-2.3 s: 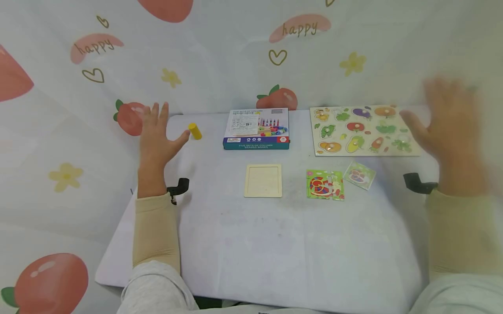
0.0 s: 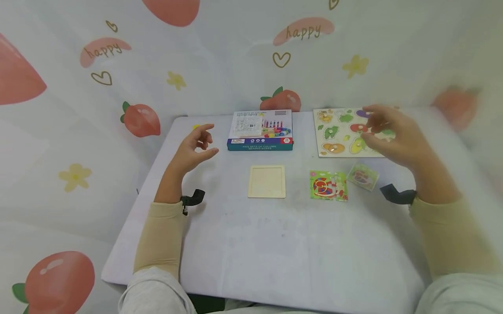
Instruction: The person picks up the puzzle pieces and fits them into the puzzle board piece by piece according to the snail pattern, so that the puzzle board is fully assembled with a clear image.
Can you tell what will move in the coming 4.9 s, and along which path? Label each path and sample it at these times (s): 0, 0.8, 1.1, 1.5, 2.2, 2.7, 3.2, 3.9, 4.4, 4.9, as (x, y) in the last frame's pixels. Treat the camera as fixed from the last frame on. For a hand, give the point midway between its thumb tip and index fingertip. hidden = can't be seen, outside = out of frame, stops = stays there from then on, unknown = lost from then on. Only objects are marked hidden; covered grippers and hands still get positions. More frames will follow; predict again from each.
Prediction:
left hand: (212, 137) (234, 156) (239, 164) (245, 173) (249, 179) stops
right hand: (361, 123) (339, 137) (333, 143) (330, 148) (324, 154) (321, 161) (316, 173) (315, 177) stops

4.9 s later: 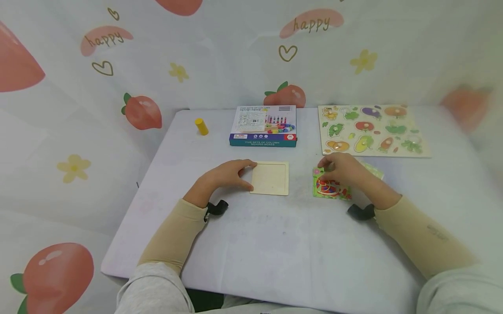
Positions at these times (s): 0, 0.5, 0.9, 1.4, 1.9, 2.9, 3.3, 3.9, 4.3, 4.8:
green corner puzzle piece with pink flower: (319, 172) (321, 169) (325, 161) (322, 153) (316, 147) (284, 147) (275, 150) (263, 154) (260, 155) (259, 161)
right hand: (318, 175) (320, 171) (326, 163) (323, 157) (319, 150) (286, 150) (274, 151) (262, 154) (260, 155) (258, 161)

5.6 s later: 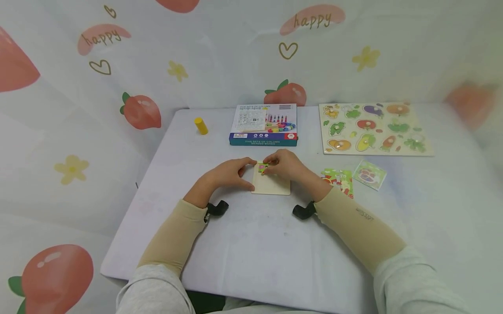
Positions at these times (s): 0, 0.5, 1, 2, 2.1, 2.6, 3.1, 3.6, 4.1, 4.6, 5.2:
right hand: (261, 168) (261, 170) (261, 170) (270, 147) (272, 146) (289, 143) (315, 143) (332, 146) (337, 158) (334, 169) (331, 175)

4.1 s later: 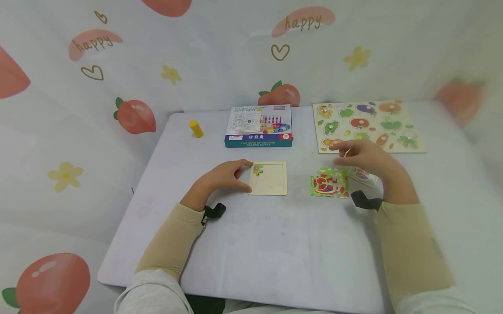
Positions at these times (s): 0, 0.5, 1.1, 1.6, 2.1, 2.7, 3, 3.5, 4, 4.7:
green edge puzzle piece with side tabs: (329, 173) (329, 173) (327, 172) (325, 171) (326, 171) (332, 156) (331, 150) (332, 143) (324, 137) (286, 141)
right hand: (332, 157) (329, 169) (326, 174) (327, 174) (327, 174) (333, 157) (334, 152) (336, 146) (329, 139) (288, 144)

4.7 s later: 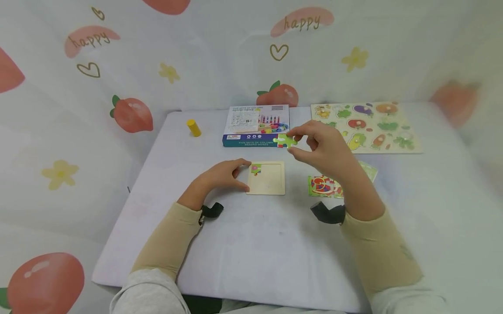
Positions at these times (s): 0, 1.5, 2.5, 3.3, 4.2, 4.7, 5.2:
green edge puzzle piece with side tabs: (285, 140) (263, 167) stops
right hand: (287, 144) (263, 167) (266, 170) (267, 166) (285, 145) (309, 142) (331, 147)

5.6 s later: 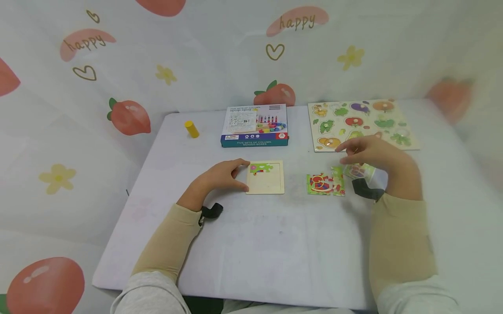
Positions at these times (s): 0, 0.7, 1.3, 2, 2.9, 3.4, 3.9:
light green corner puzzle piece: (337, 172) (338, 170) (337, 169) (341, 154) (323, 132) (295, 140) (276, 154)
right hand: (338, 157) (337, 173) (337, 172) (340, 149) (322, 131) (295, 138) (274, 153)

